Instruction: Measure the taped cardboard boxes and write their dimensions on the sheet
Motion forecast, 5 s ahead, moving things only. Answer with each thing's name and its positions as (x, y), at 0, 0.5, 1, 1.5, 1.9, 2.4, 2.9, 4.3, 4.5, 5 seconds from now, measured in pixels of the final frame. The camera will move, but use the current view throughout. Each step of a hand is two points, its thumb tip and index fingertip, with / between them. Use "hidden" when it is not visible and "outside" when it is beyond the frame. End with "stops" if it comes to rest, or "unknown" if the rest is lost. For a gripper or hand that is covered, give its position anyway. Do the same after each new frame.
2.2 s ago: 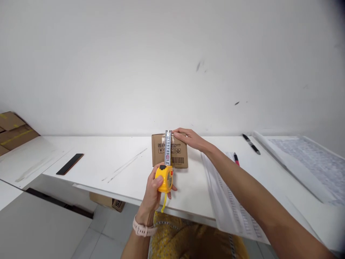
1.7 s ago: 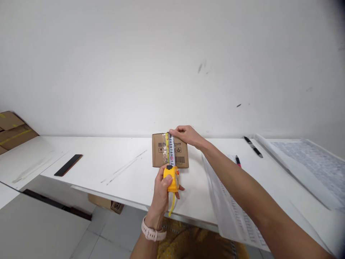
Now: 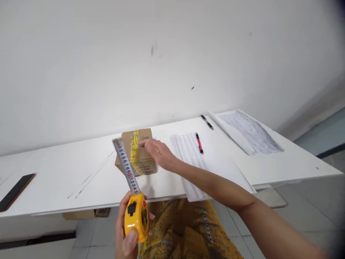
yellow tape measure: (136, 217) (184, 189) (194, 143) (188, 150) stops
red and black pen: (199, 143) (199, 143) (203, 141) (217, 125) (215, 130) stops
left hand: (135, 232)/(131, 195) (191, 200)/(168, 159) (200, 149)/(192, 131) (191, 156)/(189, 140) stops
right hand: (145, 146)/(138, 149) (193, 165)/(191, 169) (197, 138)/(196, 134) (208, 121)/(206, 129) (199, 133)/(203, 135) (202, 135)/(208, 138) stops

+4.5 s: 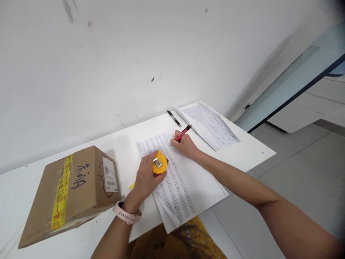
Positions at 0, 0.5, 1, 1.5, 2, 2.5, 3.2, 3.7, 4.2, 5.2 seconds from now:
yellow tape measure: (159, 163) (159, 163) (159, 163) (159, 163) (159, 163) (146, 232) hidden hidden hidden outside
red and black pen: (182, 134) (182, 134) (183, 134) (182, 133) (172, 150) stops
left hand: (162, 170)/(159, 152) (162, 170)/(159, 152) (162, 170)/(159, 152) (162, 170)/(158, 152) (163, 170)/(157, 153) (161, 245)/(131, 203) unknown
right hand: (172, 141)/(178, 142) (172, 141)/(178, 142) (172, 140)/(178, 141) (172, 141)/(178, 142) (178, 138)/(167, 137) (146, 211)/(149, 210) (45, 163)/(75, 156) (50, 178)/(79, 168) (48, 167)/(81, 166) (74, 220)/(100, 207)

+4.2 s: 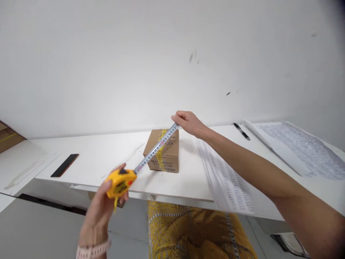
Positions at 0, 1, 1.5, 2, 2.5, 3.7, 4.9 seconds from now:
small cardboard box with yellow tape: (162, 150) (162, 150) (162, 150) (162, 150) (163, 151) (162, 138) (162, 137)
yellow tape measure: (120, 183) (135, 148) (134, 148) (133, 181) (131, 201) (160, 154) (161, 167)
left hand: (114, 178)/(125, 165) (132, 141)/(139, 145) (132, 146)/(142, 144) (132, 197)/(149, 166) (125, 208)/(137, 184) (164, 154)/(163, 146) (164, 169)/(165, 159)
right hand: (171, 118)/(182, 123) (171, 147)/(178, 152) (170, 148)/(179, 154) (170, 150)/(180, 153) (167, 166)/(160, 147) (166, 124)/(159, 115) (166, 123)/(159, 121)

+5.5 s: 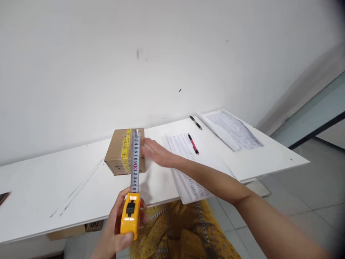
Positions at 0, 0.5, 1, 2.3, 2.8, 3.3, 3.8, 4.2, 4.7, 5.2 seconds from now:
yellow tape measure: (130, 214) (183, 155) (180, 152) (182, 155) stops
red and black pen: (193, 144) (193, 144) (193, 139) (204, 133) stops
left hand: (128, 236)/(134, 191) (193, 167)/(184, 144) (186, 160)/(182, 144) (186, 163)/(186, 146) stops
right hand: (140, 149)/(129, 142) (188, 139)/(197, 153) (190, 136)/(184, 134) (192, 137)/(198, 141) stops

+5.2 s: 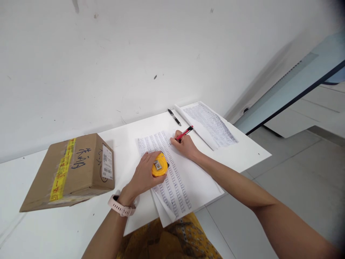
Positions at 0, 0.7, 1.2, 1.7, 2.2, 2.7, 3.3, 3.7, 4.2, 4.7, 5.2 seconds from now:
yellow tape measure: (159, 165) (159, 166) (159, 165) (158, 165) (121, 249) outside outside outside outside outside outside
red and black pen: (183, 134) (183, 134) (183, 134) (174, 145) stops
left hand: (165, 173)/(163, 153) (164, 173)/(163, 153) (164, 173)/(163, 153) (163, 173)/(161, 153) outside/(100, 208) unknown
right hand: (171, 140)/(178, 143) (172, 140)/(179, 142) (172, 139)/(179, 141) (181, 134)/(171, 130) (115, 229)/(122, 217) (69, 133)/(79, 137) (67, 151)/(72, 153) (68, 148)/(78, 151) (58, 209)/(61, 203) (78, 199)/(76, 189) (75, 201)/(77, 192)

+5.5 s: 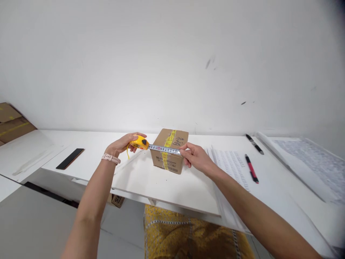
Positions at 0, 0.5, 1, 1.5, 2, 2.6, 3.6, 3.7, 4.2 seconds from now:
small cardboard box with yellow tape: (170, 150) (170, 150) (170, 143) (172, 135) (172, 135) (173, 135) (177, 142) stops
yellow tape measure: (140, 142) (142, 201) (139, 170) (164, 156) (166, 155) (168, 160) (193, 207) (199, 202) (238, 144)
left hand: (140, 139)/(146, 139) (134, 209)/(152, 183) (137, 171)/(145, 159) (164, 153)/(169, 151) (168, 154)/(171, 149) (172, 162)/(172, 151) (199, 225)/(195, 183) (206, 225)/(197, 177) (249, 157)/(233, 127)
right hand: (180, 152)/(179, 153) (181, 144)/(172, 139) (173, 138)/(169, 131) (178, 126)/(174, 115) (178, 125)/(171, 120) (178, 125)/(171, 120) (231, 150)/(213, 156) (231, 166)/(216, 171) (245, 151)/(252, 151)

